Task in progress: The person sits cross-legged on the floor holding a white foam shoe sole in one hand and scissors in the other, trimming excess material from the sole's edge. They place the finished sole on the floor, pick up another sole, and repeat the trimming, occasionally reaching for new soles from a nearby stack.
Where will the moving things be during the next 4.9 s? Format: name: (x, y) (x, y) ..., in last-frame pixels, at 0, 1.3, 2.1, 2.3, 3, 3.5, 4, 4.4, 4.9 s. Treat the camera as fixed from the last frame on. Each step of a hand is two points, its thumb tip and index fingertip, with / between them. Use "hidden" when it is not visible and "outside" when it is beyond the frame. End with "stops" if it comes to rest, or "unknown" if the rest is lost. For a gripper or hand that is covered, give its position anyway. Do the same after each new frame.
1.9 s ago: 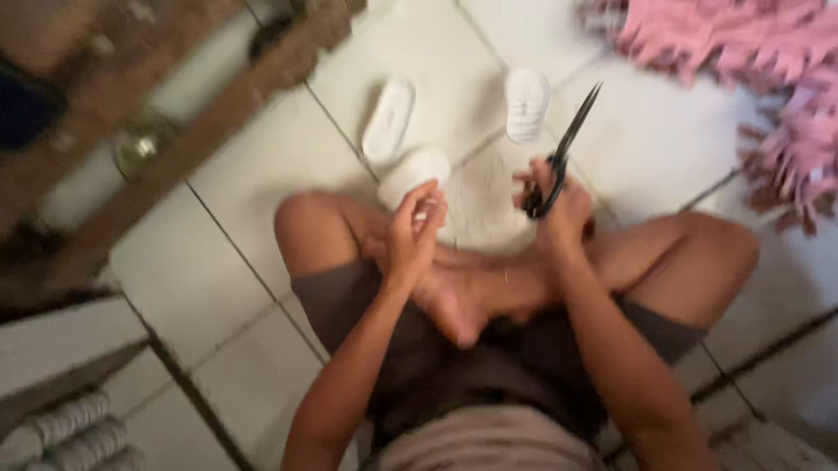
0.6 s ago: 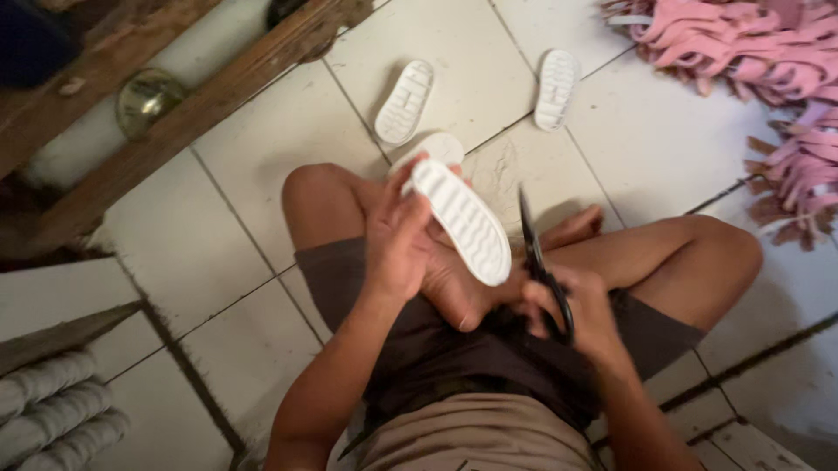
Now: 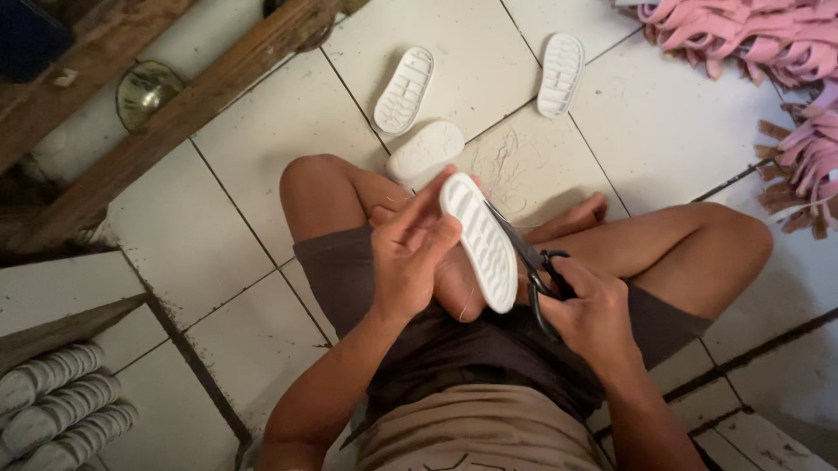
black scissors: (532, 258) (551, 253) (557, 278) (558, 276) (549, 281) (543, 278) (527, 260) (559, 236) (551, 266)
white foam shoe sole: (481, 242) (441, 290) (420, 252) (428, 238) (444, 222) (466, 235) (483, 293) (495, 261) (494, 251)
left hand: (456, 224)/(452, 171) (505, 235)/(536, 302) (491, 279)/(477, 214) (487, 285)/(453, 200) (470, 286)/(468, 209) (487, 304)/(487, 223) (472, 357)/(510, 278) (466, 278)/(476, 190) (466, 253)/(461, 183)
right hand: (535, 287)/(556, 260) (526, 280)/(534, 286) (536, 310)/(572, 282) (538, 307)/(577, 279) (534, 313)/(571, 285) (532, 306)/(564, 282) (530, 289)/(545, 266) (544, 283)/(531, 283) (547, 296)/(578, 262)

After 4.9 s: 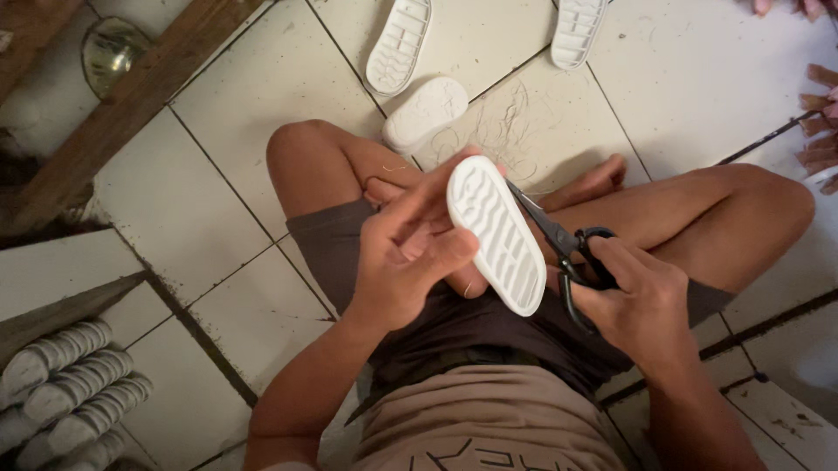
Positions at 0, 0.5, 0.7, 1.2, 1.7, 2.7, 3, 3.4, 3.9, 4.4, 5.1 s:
black scissors: (562, 243) (561, 243) (558, 238) (555, 239) (555, 238) (566, 249) (576, 243) (570, 196) (564, 256) (562, 243) (596, 237)
white foam shoe sole: (498, 235) (503, 226) (499, 229) (496, 233) (497, 270) (444, 290) (428, 269) (468, 278) (422, 242) (433, 226) (472, 227)
left hand: (466, 240)/(461, 158) (470, 222)/(466, 149) (468, 218)/(465, 149) (467, 216)/(465, 157) (463, 226)/(482, 192) (472, 212)/(496, 264) (490, 195)/(514, 271) (502, 290)/(509, 212) (485, 275)/(448, 165) (479, 273)/(469, 188) (478, 271)/(506, 209)
right hand: (556, 275)/(592, 239) (562, 271)/(594, 235) (560, 269)/(590, 240) (558, 269)/(585, 246) (567, 263)/(590, 252) (558, 282)/(595, 246) (549, 273)/(563, 249) (545, 244)/(535, 253) (545, 295)/(588, 259) (565, 276)/(598, 246) (560, 245)/(582, 229)

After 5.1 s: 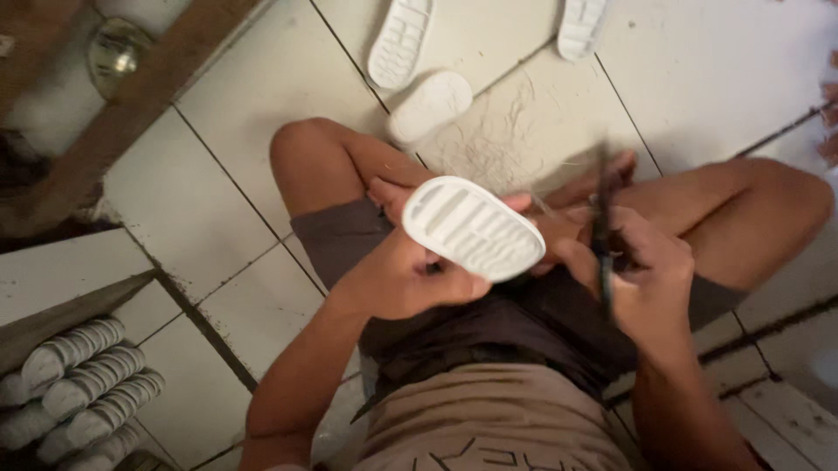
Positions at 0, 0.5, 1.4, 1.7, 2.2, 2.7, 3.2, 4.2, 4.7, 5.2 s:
black scissors: (602, 235) (541, 240) (570, 207) (537, 232) (534, 230) (543, 217) (592, 128) (579, 197) (566, 224) (553, 241)
white foam shoe sole: (473, 229) (456, 209) (489, 276) (449, 227) (463, 241) (473, 273) (584, 7) stops
white foam shoe sole: (429, 106) (429, 106) (429, 106) (429, 106) (429, 106) (429, 106) (437, 100) (523, 201) (432, 172) (464, 185)
left hand: (479, 272)/(508, 209) (453, 190)/(482, 182) (461, 214)/(518, 245) (425, 197)/(485, 197) (436, 211)/(491, 214) (453, 196)/(501, 237) (462, 113)/(453, 66) (462, 184)/(461, 136) (445, 165)/(436, 103) (416, 174)/(425, 105)
right hand: (565, 244)/(588, 227) (526, 266)/(526, 271) (531, 241)/(537, 226) (519, 256)/(542, 228) (526, 258)/(565, 244) (527, 253)/(529, 250) (567, 126)/(558, 138) (553, 231)/(535, 241) (546, 246)/(544, 240) (532, 280)/(570, 252)

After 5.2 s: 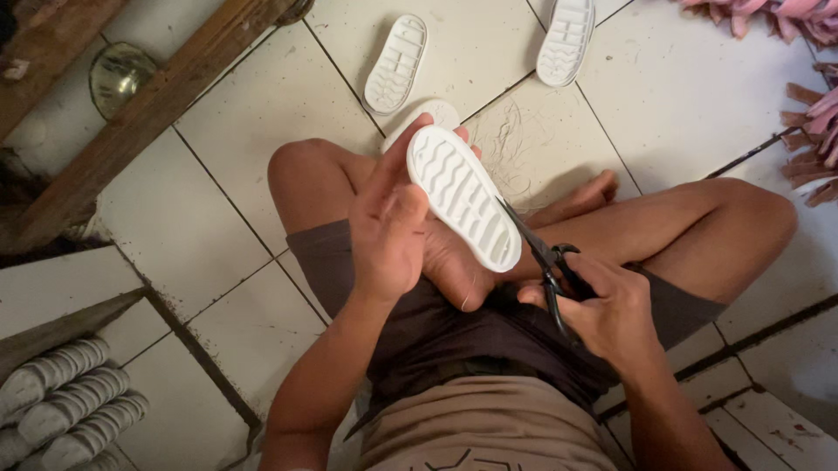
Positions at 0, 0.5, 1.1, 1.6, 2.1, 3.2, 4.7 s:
black scissors: (543, 255) (534, 242) (540, 234) (552, 237) (563, 242) (521, 244) (556, 261)
white foam shoe sole: (463, 198) (485, 222) (478, 248) (466, 265) (447, 276) (489, 229) (429, 217)
left hand: (415, 189)/(423, 126) (450, 217)/(452, 154) (448, 223)/(473, 185) (451, 222)/(495, 236) (455, 206)/(497, 256) (469, 224)/(479, 171) (477, 288)/(434, 181)
right hand: (524, 292)/(559, 266) (536, 273)/(562, 248) (538, 261)/(573, 251) (553, 261)/(587, 256) (577, 270)/(599, 243) (516, 266)/(551, 267) (538, 294)/(591, 279)

